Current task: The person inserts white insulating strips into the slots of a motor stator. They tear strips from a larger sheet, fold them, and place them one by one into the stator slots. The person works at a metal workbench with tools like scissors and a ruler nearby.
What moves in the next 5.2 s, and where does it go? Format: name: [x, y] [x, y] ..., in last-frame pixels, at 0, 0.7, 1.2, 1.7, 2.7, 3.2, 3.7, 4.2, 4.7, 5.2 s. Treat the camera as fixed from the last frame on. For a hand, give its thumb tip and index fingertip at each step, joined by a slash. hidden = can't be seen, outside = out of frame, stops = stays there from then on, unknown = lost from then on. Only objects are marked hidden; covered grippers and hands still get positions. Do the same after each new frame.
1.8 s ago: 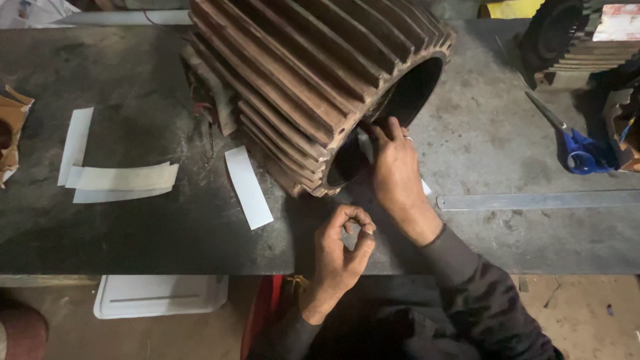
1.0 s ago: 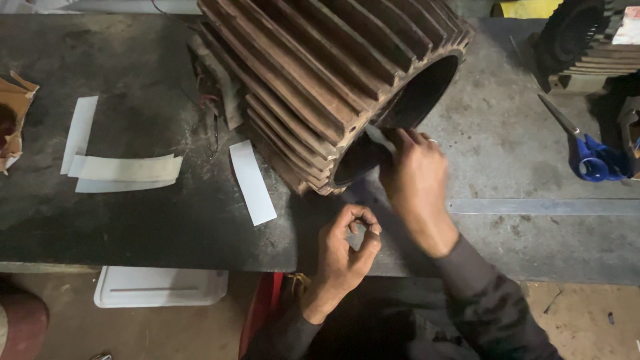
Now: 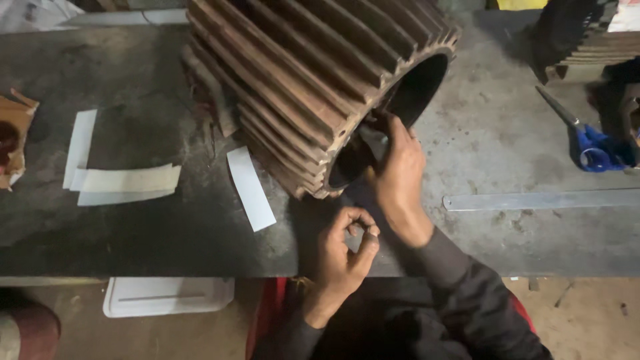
white insulating strip: [374, 139] [374, 140] [368, 133] [367, 132] [362, 132] [363, 128] [363, 124] [363, 124] hidden hidden
right hand: [370, 162]/[386, 114] [378, 165]/[381, 120] [364, 140]/[370, 120] [383, 145]/[380, 122] [383, 149]/[379, 129] [371, 143]/[373, 129] [371, 142]/[376, 132] [376, 126]/[382, 118] [347, 115]/[327, 91] [320, 96]/[293, 80]

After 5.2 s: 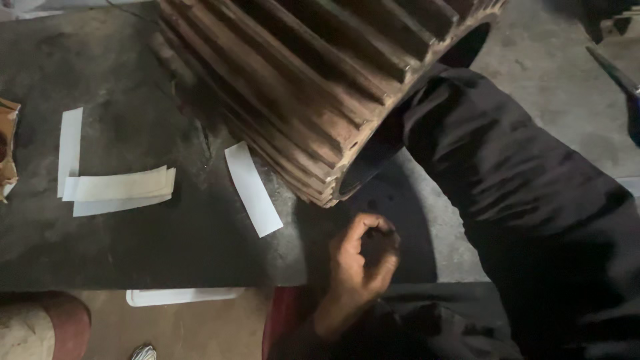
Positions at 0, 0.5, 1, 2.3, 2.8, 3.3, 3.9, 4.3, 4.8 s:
white insulating strip: [252, 190] [252, 190] [252, 190] [252, 190] [268, 216] outside outside [429, 313] [427, 301]
left hand: [393, 246]/[389, 230] [391, 246]/[389, 231] [392, 245]/[392, 233] [387, 268]/[379, 257] [317, 327]/[297, 300] outside outside outside outside/[443, 339]
right hand: [322, 88]/[287, 71] [331, 95]/[298, 78] [335, 91]/[305, 71] [443, 165]/[452, 150] [529, 290]/[530, 281] outside/[440, 344] outside/[436, 332] [464, 357]/[451, 332] outside/[462, 340]

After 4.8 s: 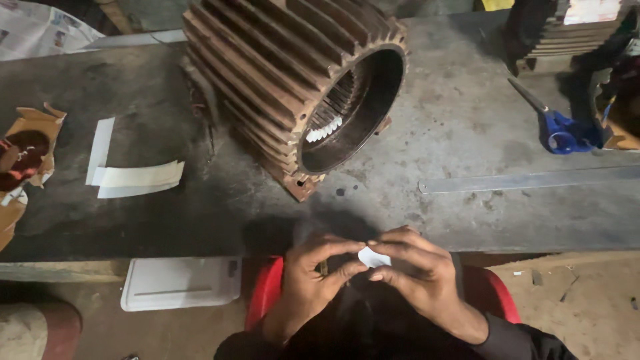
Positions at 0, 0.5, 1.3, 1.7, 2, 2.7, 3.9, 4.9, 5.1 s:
white insulating strip: [374, 258] [367, 240] [391, 154] [363, 234] [359, 238] [392, 164] [370, 136] [367, 139] [345, 189]
left hand: [366, 266]/[359, 244] [345, 253]/[342, 237] [320, 213]/[317, 194] [342, 240]/[340, 230] [343, 246]/[338, 237] [305, 201]/[305, 186] [316, 198]/[320, 187] [314, 199]/[318, 186] [319, 203]/[314, 183]
right hand: [371, 277]/[373, 246] [360, 252]/[361, 231] [341, 145]/[350, 132] [352, 248]/[352, 222] [353, 259]/[350, 224] [360, 152]/[366, 147] [347, 133]/[356, 107] [346, 135]/[353, 126] [332, 192]/[340, 173]

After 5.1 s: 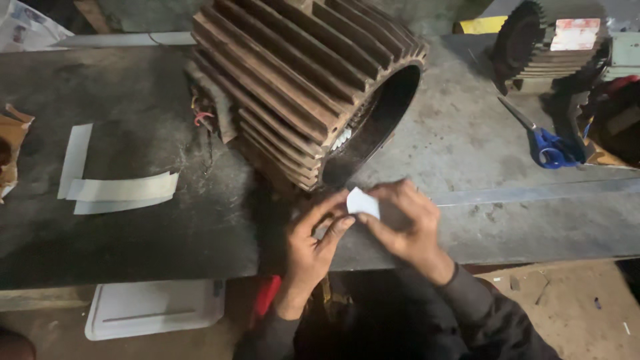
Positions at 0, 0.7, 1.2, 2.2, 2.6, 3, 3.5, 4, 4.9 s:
white insulating strip: [364, 204] [387, 236] [363, 205] [405, 137] [401, 151] [387, 158] [362, 147] [359, 140] [361, 136]
left hand: [351, 220]/[345, 199] [376, 245]/[377, 222] [357, 210]/[354, 192] [347, 211]/[351, 197] [347, 210]/[350, 196] [346, 210]/[350, 196] [344, 209]/[348, 196] [346, 212]/[351, 201] [352, 211]/[357, 198]
right hand: [363, 209]/[373, 189] [383, 243]/[392, 222] [372, 212]/[374, 202] [360, 139]/[358, 126] [361, 146]/[366, 111] [360, 154]/[364, 121] [356, 163]/[374, 120] [363, 154]/[370, 132] [370, 154]/[371, 133]

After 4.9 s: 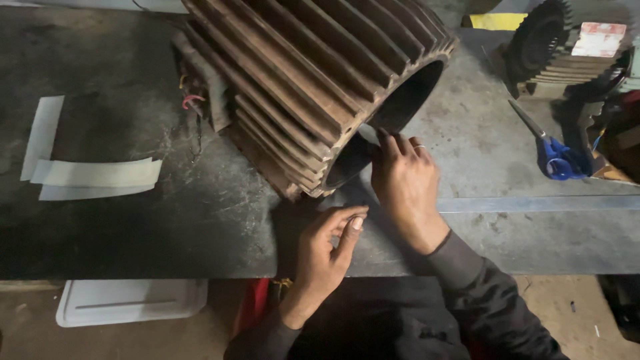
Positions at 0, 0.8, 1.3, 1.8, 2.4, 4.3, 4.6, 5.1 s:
right hand: [379, 156]/[382, 133] [373, 140]/[369, 119] [374, 138]/[371, 123] [370, 133]/[376, 127] [369, 128]/[373, 123] [321, 73]/[298, 51] [333, 89]/[312, 68] [377, 136]/[382, 126]

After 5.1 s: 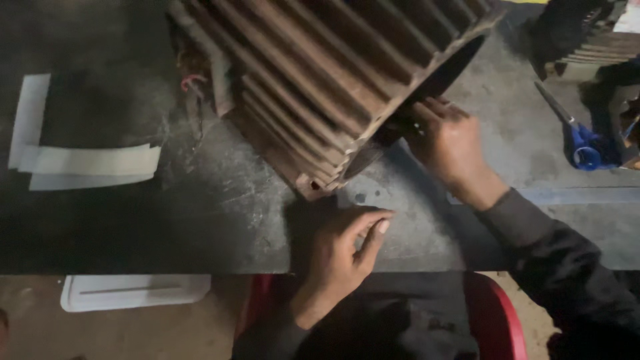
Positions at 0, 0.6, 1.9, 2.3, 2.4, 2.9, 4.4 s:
stack of white insulating strips: [91, 165] [91, 165] [91, 165] [91, 165] [91, 165] [128, 170] [413, 216]
narrow white insulating strip: [29, 121] [29, 121] [7, 131] [30, 125] [41, 125] stops
left hand: [386, 223]/[392, 211] [394, 220]/[398, 209] outside outside outside [25, 202]/outside [413, 270]/[373, 234]
right hand: [401, 123]/[407, 112] [404, 129]/[420, 121] unknown

